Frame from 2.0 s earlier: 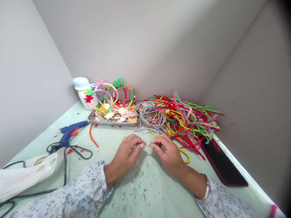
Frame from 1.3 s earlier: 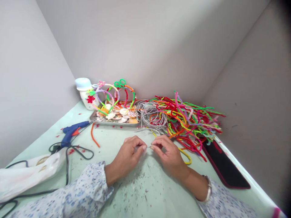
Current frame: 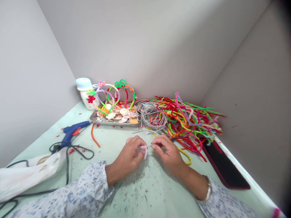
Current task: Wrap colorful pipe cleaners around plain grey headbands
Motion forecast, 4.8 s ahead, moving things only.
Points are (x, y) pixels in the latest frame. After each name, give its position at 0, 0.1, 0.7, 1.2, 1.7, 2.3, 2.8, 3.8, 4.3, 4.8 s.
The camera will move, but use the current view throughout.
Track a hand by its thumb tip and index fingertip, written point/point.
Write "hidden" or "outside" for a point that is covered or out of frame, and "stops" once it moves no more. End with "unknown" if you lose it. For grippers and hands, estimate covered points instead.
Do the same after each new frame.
left hand: (145, 150)/(146, 152) (144, 150)/(146, 152) (146, 148)/(147, 151) (148, 149)/(146, 152) (147, 149)/(145, 151) (147, 149)/(144, 154) (147, 148)/(144, 154) (146, 147)/(149, 147) (146, 149)/(148, 146) (147, 148)/(148, 144)

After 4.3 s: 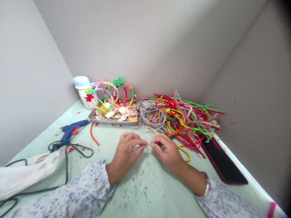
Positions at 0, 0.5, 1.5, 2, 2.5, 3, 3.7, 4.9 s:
left hand: (145, 146)/(147, 144) (146, 146)/(147, 142) (145, 144)/(146, 144) (144, 145)/(145, 150) (144, 144)/(145, 150) (145, 144)/(145, 153) (146, 147)/(147, 148) (146, 148)/(144, 152)

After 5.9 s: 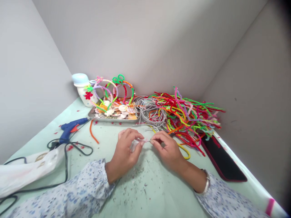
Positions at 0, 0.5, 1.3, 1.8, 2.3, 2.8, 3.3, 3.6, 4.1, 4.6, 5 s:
grey headband: (148, 141) (149, 141) (149, 142) (148, 144) (148, 144) (148, 145) (148, 145) (148, 146) (148, 144) (150, 139) (147, 134)
pale pink pipe cleaner: (142, 140) (143, 143) (145, 144) (144, 145) (144, 145) (143, 146) (144, 145) (145, 148) (145, 145) (145, 139) (145, 135)
left hand: (142, 142)/(144, 140) (144, 143)/(146, 141) (145, 143)/(148, 142) (145, 144)/(146, 146) (145, 144)/(146, 146) (144, 146)/(145, 147) (146, 146)/(146, 146) (146, 146)/(145, 149) (146, 144)/(146, 147) (143, 139)/(147, 135) (132, 128)/(137, 131)
right hand: (153, 141)/(152, 142) (153, 142)/(151, 143) (153, 142)/(152, 143) (152, 144)/(150, 144) (152, 143)/(149, 144) (152, 143)/(149, 144) (152, 144)/(150, 146) (151, 145)/(149, 146) (153, 143)/(151, 144) (156, 139)/(155, 139) (161, 135)/(159, 133)

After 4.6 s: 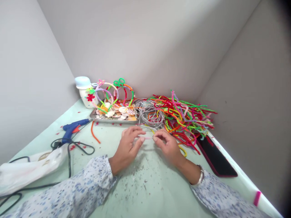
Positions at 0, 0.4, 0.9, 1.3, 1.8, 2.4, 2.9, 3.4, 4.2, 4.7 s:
grey headband: (149, 138) (146, 134) (149, 133) (149, 137) (151, 134) (150, 136) (147, 135) stops
pale pink pipe cleaner: (145, 138) (144, 134) (151, 133) (155, 141) (158, 142) (158, 144) (155, 145) (153, 144) (147, 136) (147, 140)
left hand: (143, 138)/(147, 135) (133, 128)/(137, 131) (142, 135)/(143, 133) (152, 152)/(152, 156) (150, 149)/(153, 153) (149, 151)/(153, 153) (152, 152)/(154, 149) (148, 148)/(151, 148) (133, 132)/(132, 130) (135, 131)/(136, 133)
right hand: (155, 138)/(154, 139) (159, 134)/(157, 133) (162, 129)/(157, 133) (163, 128)/(163, 132) (164, 130)/(164, 134) (165, 129)/(163, 136) (160, 133)/(157, 138) (159, 135)/(156, 138) (163, 132)/(160, 134) (158, 133)/(157, 135)

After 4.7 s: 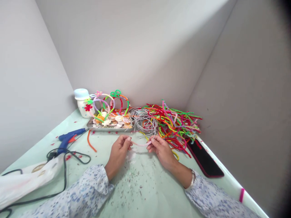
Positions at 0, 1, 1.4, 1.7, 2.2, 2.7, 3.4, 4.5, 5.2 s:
grey headband: (140, 140) (138, 141) (137, 141) (138, 138) (140, 141) (141, 143) (140, 146) stops
pale pink pipe cleaner: (141, 145) (138, 149) (137, 150) (139, 146) (142, 150) (143, 153) (137, 154) (139, 155) (137, 151)
left hand: (131, 138)/(131, 140) (126, 136)/(127, 137) (124, 135)/(126, 135) (128, 137)/(127, 136) (127, 140)/(126, 135) (128, 141)/(128, 136) (126, 141)/(129, 136) (130, 141)/(131, 137) (129, 141)/(131, 138)
right hand: (151, 139)/(151, 140) (150, 140)/(148, 139) (148, 141)/(147, 141) (149, 139)/(147, 143) (146, 145)/(149, 152) (151, 157)/(155, 163) (176, 118)/(171, 114) (172, 126)/(171, 128) (175, 126)/(178, 133)

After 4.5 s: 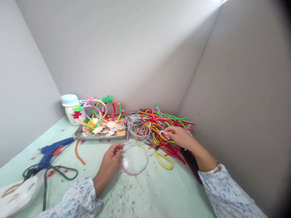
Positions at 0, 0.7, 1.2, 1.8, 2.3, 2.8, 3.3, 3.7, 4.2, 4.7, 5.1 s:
left hand: (122, 151)/(124, 146) (121, 150)/(123, 147) (119, 149)/(121, 145) (120, 148)/(123, 143) (145, 143)/(150, 135) (142, 143)/(147, 137) (134, 131)/(137, 127) (126, 121)/(128, 118) (133, 127)/(134, 124) (155, 121)/(158, 118) (154, 118)/(155, 118)
right hand: (165, 133)/(164, 135) (168, 133)/(171, 140) (164, 119)/(163, 115) (157, 144)/(155, 144) (161, 143)/(160, 147) (162, 134)/(161, 135) (150, 130)/(147, 131) (154, 127)/(151, 127) (156, 119)/(155, 119) (157, 120)/(153, 121) (159, 121)/(153, 119)

